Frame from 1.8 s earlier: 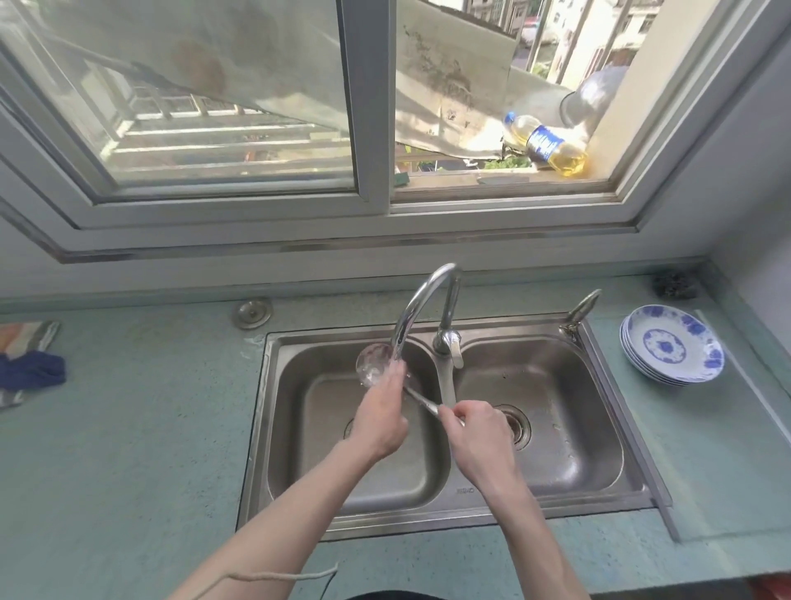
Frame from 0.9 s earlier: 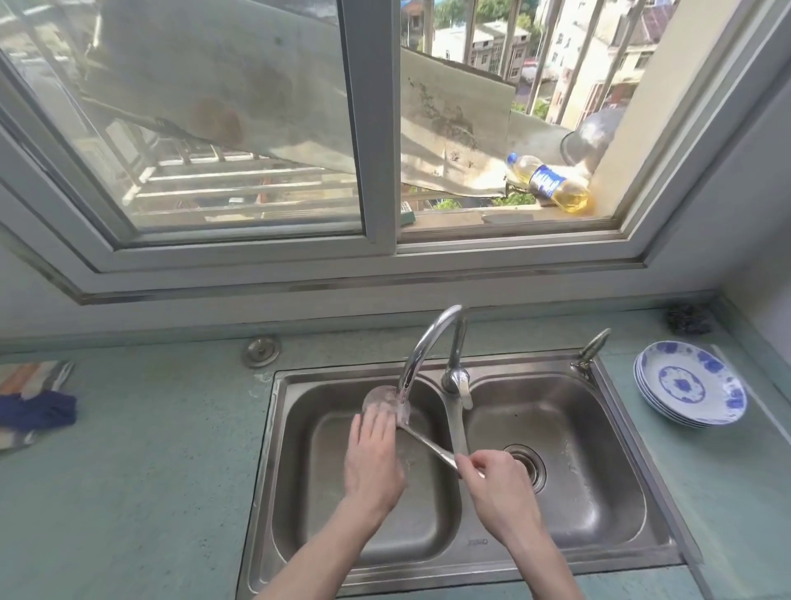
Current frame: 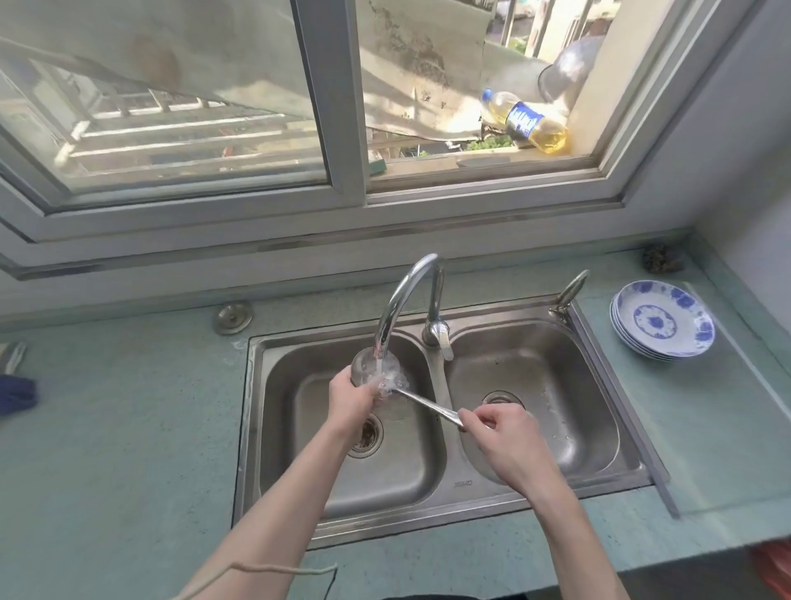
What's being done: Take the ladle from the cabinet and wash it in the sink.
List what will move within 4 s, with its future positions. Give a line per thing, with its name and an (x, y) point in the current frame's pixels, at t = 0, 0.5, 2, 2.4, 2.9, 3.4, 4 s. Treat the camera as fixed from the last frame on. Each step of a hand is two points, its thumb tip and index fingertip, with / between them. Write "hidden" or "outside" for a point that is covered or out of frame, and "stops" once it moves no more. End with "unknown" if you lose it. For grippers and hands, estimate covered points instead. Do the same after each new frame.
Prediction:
steel ladle: (410, 396) (402, 392) (400, 385) (379, 359) (359, 361) (358, 346) (338, 344)
left hand: (384, 377)/(384, 372) (359, 363)/(368, 362) (400, 412)/(391, 365) (415, 416)/(422, 359) (387, 413)/(394, 359) (387, 409)/(380, 353) (373, 391)/(378, 351)
right hand: (462, 406)/(475, 436) (467, 411)/(480, 444) (438, 389)/(447, 417) (428, 378)/(436, 414) (413, 377)/(422, 416) (411, 365)/(420, 397) (388, 349)/(401, 381)

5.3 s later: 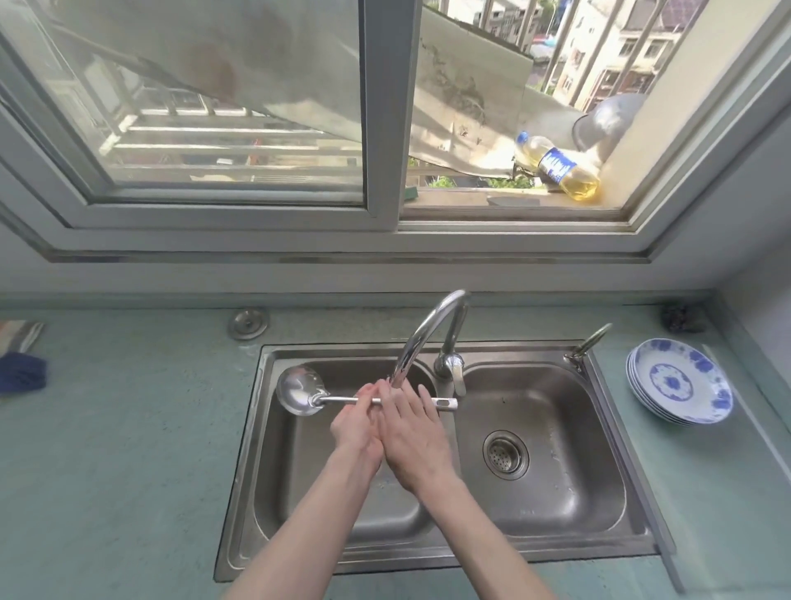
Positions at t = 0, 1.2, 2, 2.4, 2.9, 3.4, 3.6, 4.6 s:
steel ladle: (351, 400) (348, 391) (327, 396) (342, 380) (333, 391) (333, 392) (342, 399) (403, 402)
left hand: (377, 391)/(374, 388) (374, 389)/(376, 384) (391, 392)/(375, 389) (380, 378)/(378, 378) (353, 388)/(360, 389) (351, 389)/(357, 390) (362, 394)/(365, 395) (356, 389)/(360, 393)
right hand: (383, 418)/(383, 385) (381, 381)/(389, 391) (396, 378)/(380, 401) (419, 371)/(411, 394) (425, 388)/(422, 386) (388, 417)/(401, 383) (385, 418)/(388, 388) (457, 398)/(485, 422)

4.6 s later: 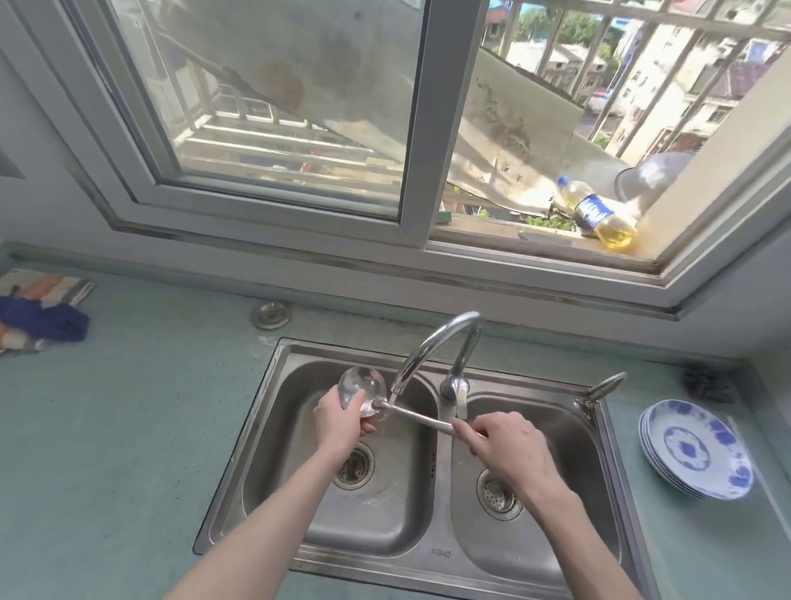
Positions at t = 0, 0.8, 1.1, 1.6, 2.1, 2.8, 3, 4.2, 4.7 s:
steel ladle: (403, 412) (423, 423) (417, 423) (413, 426) (407, 429) (377, 398) (372, 387) (408, 418) (430, 423)
left hand: (361, 392)/(363, 396) (403, 428)/(392, 397) (382, 433)/(382, 385) (392, 449)/(390, 398) (399, 455)/(402, 408) (399, 458)/(405, 403) (405, 461)/(410, 405) (372, 393)/(377, 397) (372, 394)/(383, 400)
right hand: (455, 417)/(480, 447) (475, 435)/(484, 467) (467, 438)/(475, 474) (459, 438)/(461, 472) (451, 441)/(450, 475) (426, 407)/(423, 446) (419, 400)/(412, 436) (456, 448)/(457, 453) (474, 456)/(474, 467)

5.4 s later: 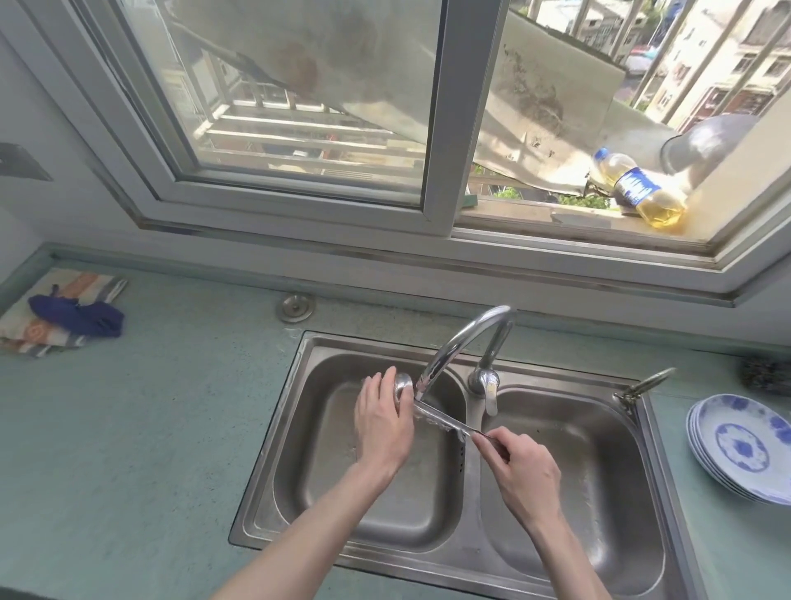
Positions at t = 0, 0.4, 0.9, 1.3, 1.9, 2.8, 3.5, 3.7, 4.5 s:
steel ladle: (434, 412) (446, 415) (433, 423) (440, 414) (441, 431) (463, 410) (429, 419) (428, 412) (407, 396)
left hand: (402, 385)/(389, 368) (438, 392)/(438, 371) (419, 401)/(423, 388) (419, 379)/(413, 385) (389, 389)/(399, 404) (421, 387)/(425, 388) (378, 383)/(390, 394) (417, 392)/(425, 393) (434, 399)/(430, 399)
right hand: (479, 435)/(486, 449) (467, 431)/(479, 443) (466, 439)/(479, 454) (490, 450)/(499, 459) (497, 441)/(516, 477) (514, 430)/(527, 472) (482, 432)/(497, 472) (471, 426)/(485, 463) (462, 422)/(465, 438)

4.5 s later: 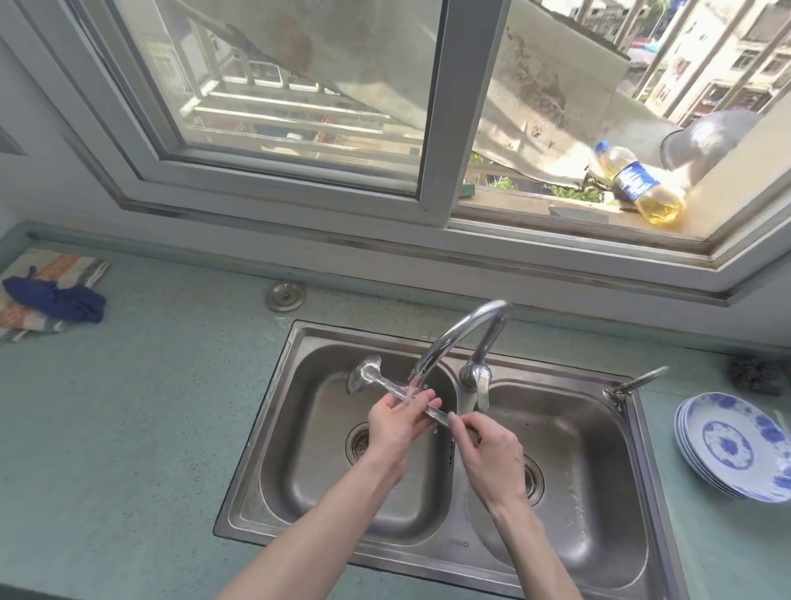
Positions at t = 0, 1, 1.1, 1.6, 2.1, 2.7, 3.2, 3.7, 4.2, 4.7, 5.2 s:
steel ladle: (398, 390) (361, 367) (356, 366) (343, 363) (357, 352) (389, 383) (418, 392) (440, 409) (439, 404) (435, 418) (431, 412)
left hand: (426, 394)/(421, 393) (397, 376)/(390, 372) (390, 377)/(381, 376) (369, 373)/(366, 373) (385, 368)/(390, 368) (391, 379)/(402, 383) (406, 380)/(411, 383) (400, 387)/(401, 391) (388, 376)/(397, 390) (405, 389)/(401, 374) (394, 369)/(391, 380)
right hand: (453, 417)/(456, 433) (426, 396)/(426, 416) (419, 398)/(419, 414) (398, 386)/(408, 415) (417, 388)/(411, 411) (464, 405)/(468, 437) (475, 416)/(493, 445) (513, 430)/(534, 471) (509, 415)/(530, 459) (500, 420)/(521, 463) (494, 421)/(514, 472)

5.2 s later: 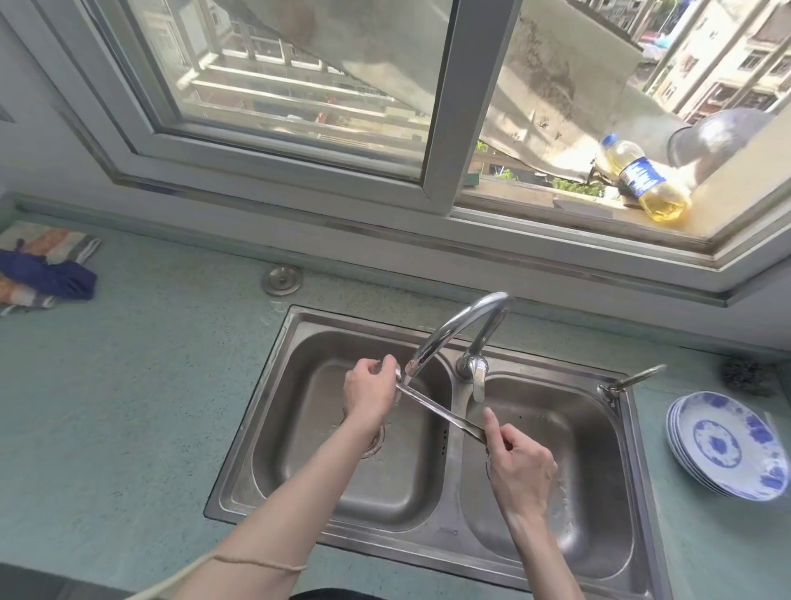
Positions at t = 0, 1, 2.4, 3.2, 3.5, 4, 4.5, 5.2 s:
steel ladle: (426, 402) (389, 366) (355, 354) (387, 367) (391, 377) (395, 386) (358, 394) (263, 434)
left hand: (391, 358)/(387, 369) (422, 380)/(428, 382) (380, 361)/(384, 362) (407, 374)/(404, 381) (412, 383)/(405, 389) (406, 388)/(404, 397) (375, 398)/(373, 403) (273, 431)/(279, 430)
right hand: (490, 414)/(508, 464) (448, 396)/(443, 419) (420, 373)/(418, 403) (487, 387)/(474, 382) (482, 442)/(479, 385) (446, 415)/(432, 410) (416, 437)/(404, 457) (302, 488)/(301, 484)

